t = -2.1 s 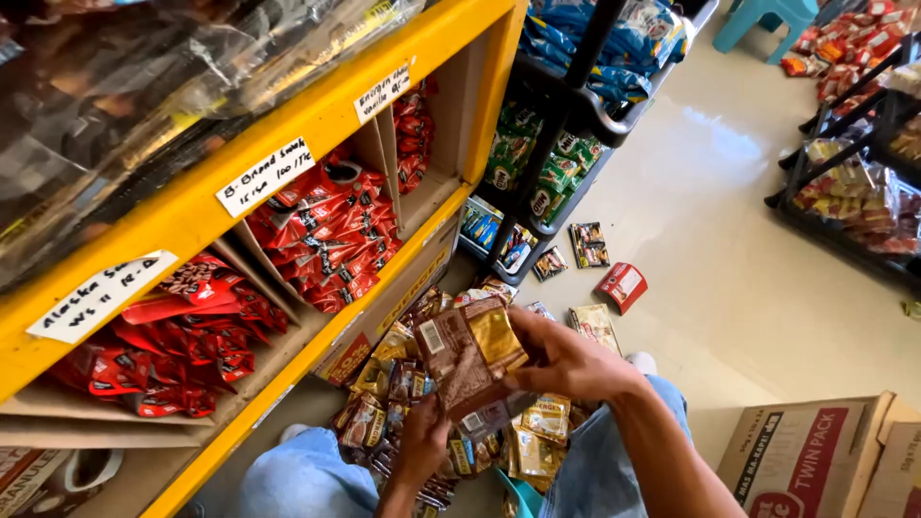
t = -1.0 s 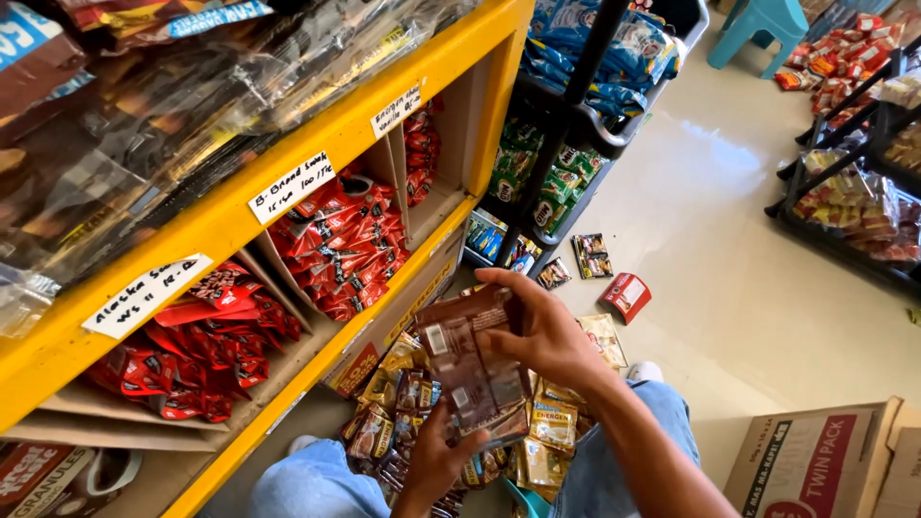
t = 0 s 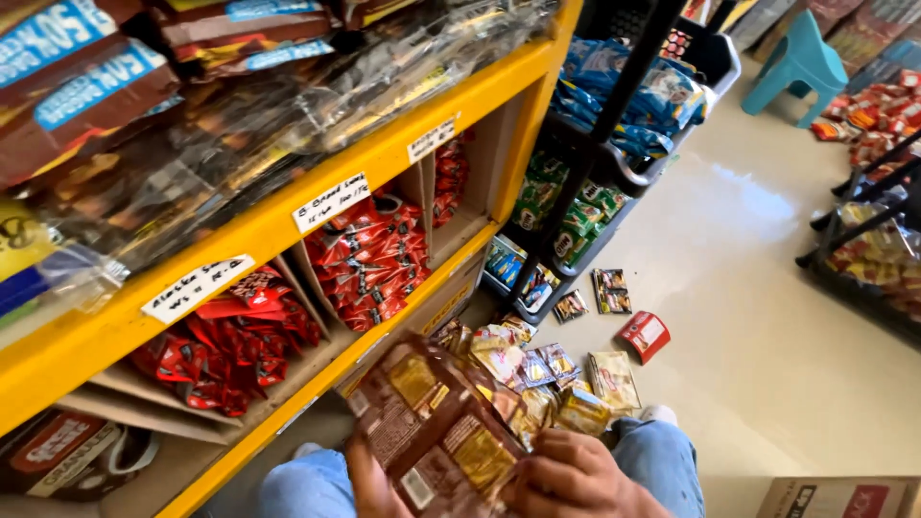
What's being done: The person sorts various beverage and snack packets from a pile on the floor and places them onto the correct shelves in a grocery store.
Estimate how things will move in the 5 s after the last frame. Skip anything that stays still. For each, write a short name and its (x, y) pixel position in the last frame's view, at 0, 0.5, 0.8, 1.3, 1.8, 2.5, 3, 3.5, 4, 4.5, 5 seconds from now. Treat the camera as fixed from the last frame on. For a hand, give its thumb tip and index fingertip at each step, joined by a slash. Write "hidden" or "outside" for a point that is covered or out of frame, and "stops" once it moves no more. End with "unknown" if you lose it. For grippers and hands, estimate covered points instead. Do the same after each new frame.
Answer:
brown Energen chocolate sachet strip: (439, 429) (404, 424) (394, 425) (405, 315) (462, 391) (490, 423) (485, 392) outside outside outside outside
left hand: (394, 467)/(435, 451) (355, 459)/(377, 399) (349, 427)/(337, 385) (387, 317)/(396, 272) (409, 355)/(413, 347) (443, 427)/(472, 391) (459, 391)/(453, 367) outside outside outside outside
right hand: (516, 483)/(511, 489) (494, 447)/(487, 433) (483, 421)/(481, 347) (483, 460)/(485, 446) unknown

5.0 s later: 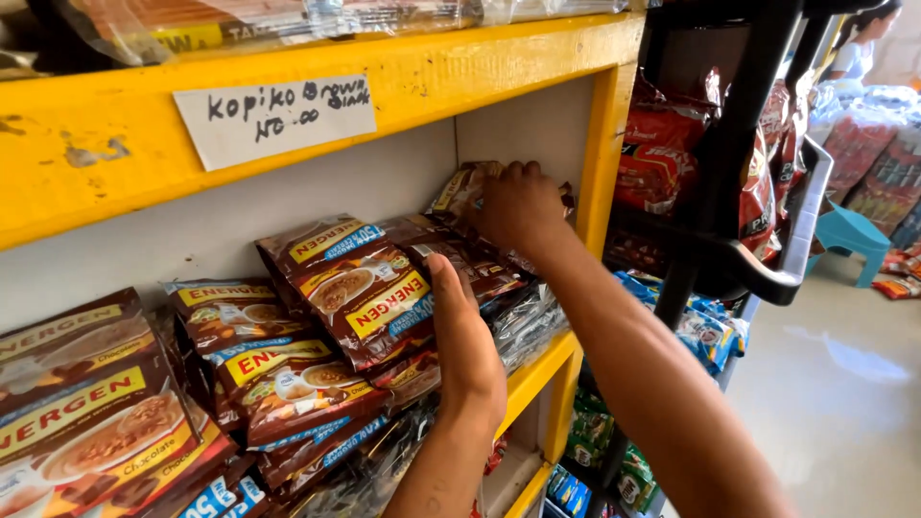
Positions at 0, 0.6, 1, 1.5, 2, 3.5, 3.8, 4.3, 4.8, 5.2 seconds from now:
brown Energen chocolate sachet strip: (475, 199) (476, 208) (482, 217) (479, 223) (475, 215) (497, 239) stops
left hand: (433, 266)/(443, 254) (437, 270)/(449, 253) (436, 268)/(444, 258) (433, 281)/(439, 262) (431, 282)/(431, 272) (389, 392)/(404, 359) (413, 419)/(412, 357) outside outside outside
right hand: (460, 218)/(487, 185) (480, 232)/(505, 200) (506, 236)/(510, 229) (487, 242)/(495, 212) (462, 230)/(486, 206) (400, 360)/(392, 308) (448, 356)/(437, 310) outside outside outside

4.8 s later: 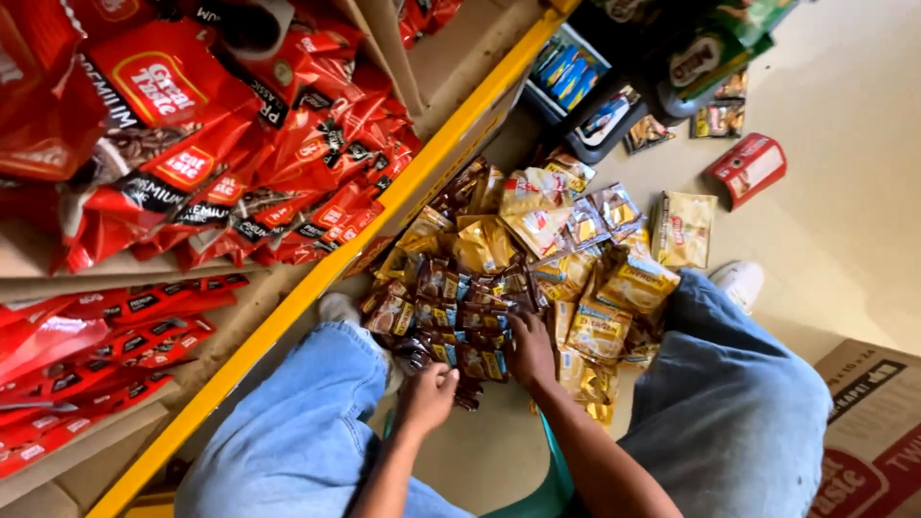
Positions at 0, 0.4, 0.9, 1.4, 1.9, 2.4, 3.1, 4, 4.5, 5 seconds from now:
brown Energen chocolate sachet strip: (468, 317) (468, 317) (474, 319) (515, 340) (495, 350) (490, 353) hidden hidden hidden hidden
left hand: (456, 371)/(449, 368) (469, 364)/(462, 360) (466, 364)/(460, 365) (455, 338)/(503, 316) (470, 390)/(459, 341) outside/(413, 417) unknown
right hand: (507, 338)/(506, 311) (466, 307)/(470, 262) (495, 317)/(499, 301) (543, 351)/(534, 343) (537, 424)/(534, 373) outside/(596, 433) unknown

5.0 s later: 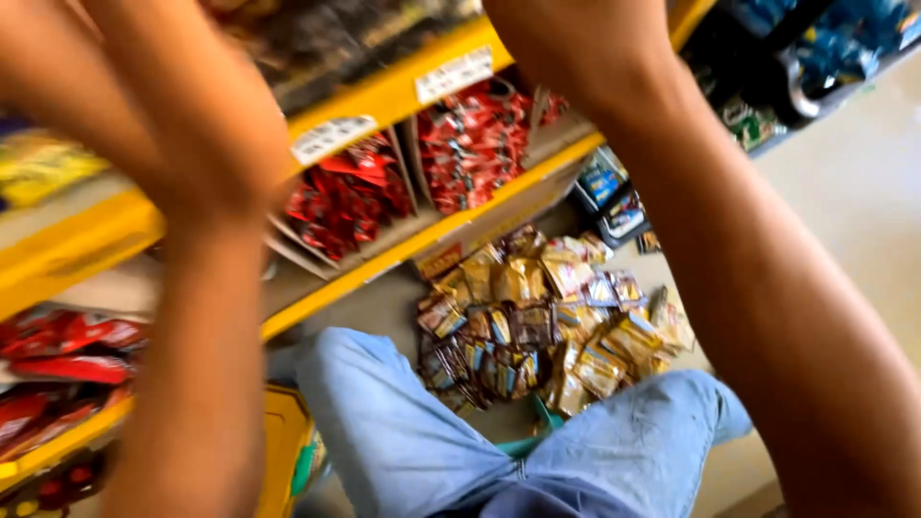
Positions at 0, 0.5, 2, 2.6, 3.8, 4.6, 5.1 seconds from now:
brown Energen chocolate sachet strip: hidden (539, 351) (558, 346) (546, 329) (542, 377) (604, 275) outside
left hand: (340, 70)/(322, 37) (515, 352)/(513, 347) (521, 316)/(528, 326) (516, 311)/(511, 295) (533, 369)/(520, 326) unknown
right hand: (543, 35)/(554, 40) (552, 351)/(554, 344) (572, 347)/(561, 340) (578, 373)/(577, 355) (579, 384)/(574, 339) (650, 230)/(629, 191) outside

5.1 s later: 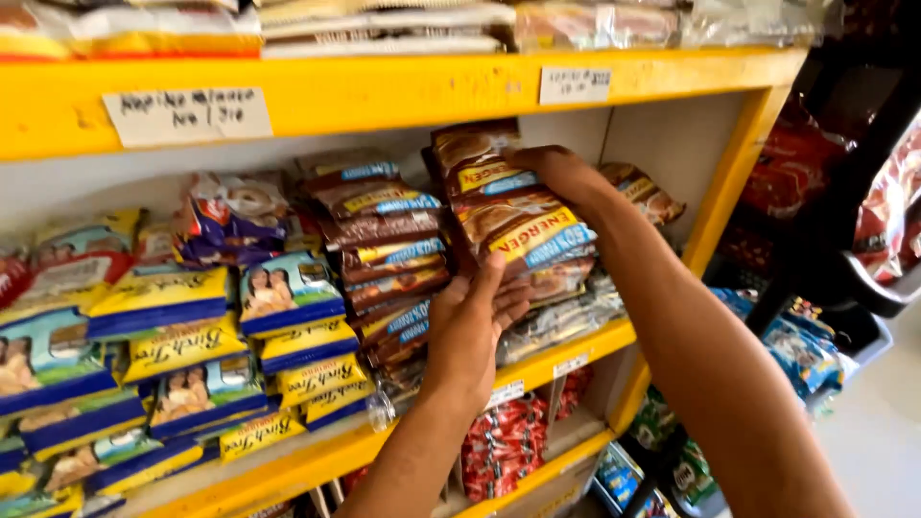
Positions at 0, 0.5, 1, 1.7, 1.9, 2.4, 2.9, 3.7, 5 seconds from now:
brown Energen chocolate sachet strip: (511, 201) (466, 209) (470, 228) (485, 210) (485, 210) hidden hidden hidden hidden
left hand: (497, 267)/(517, 275) (470, 267)/(478, 261) (471, 284)/(463, 266) (459, 296)/(458, 278) (467, 385)/(485, 371) outside outside outside outside
right hand: (508, 155)/(499, 168) (457, 179)/(489, 181) (410, 182)/(411, 183) (510, 169)/(504, 171) (591, 228)/(584, 219) outside outside outside outside

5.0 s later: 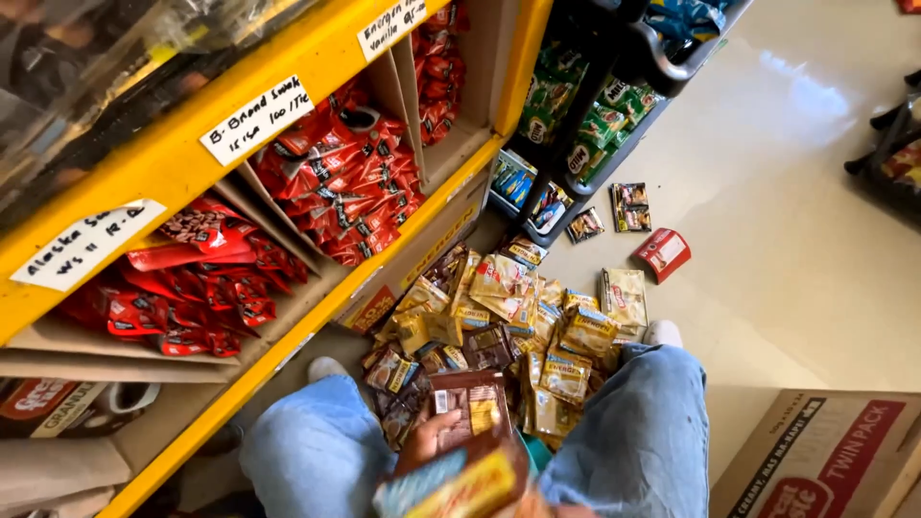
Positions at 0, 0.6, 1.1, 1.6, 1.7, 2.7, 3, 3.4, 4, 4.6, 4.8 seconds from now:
brown Energen chocolate sachet strip: (460, 446) (472, 446) (467, 422) (478, 361) (476, 341) (455, 420) (447, 407) (482, 427) (520, 366) (550, 351) (532, 340)
left hand: (454, 407)/(463, 387) (466, 456)/(466, 420) unknown
right hand: (550, 504)/(531, 470) (514, 415)/(509, 441) (469, 333)/(458, 338) (494, 339)/(483, 319) (503, 382)/(488, 360) (502, 496)/(491, 484) (548, 456)/(521, 421) (510, 385)/(497, 377) (601, 340)/(586, 326) (621, 316)/(607, 292) (592, 348)/(627, 272)

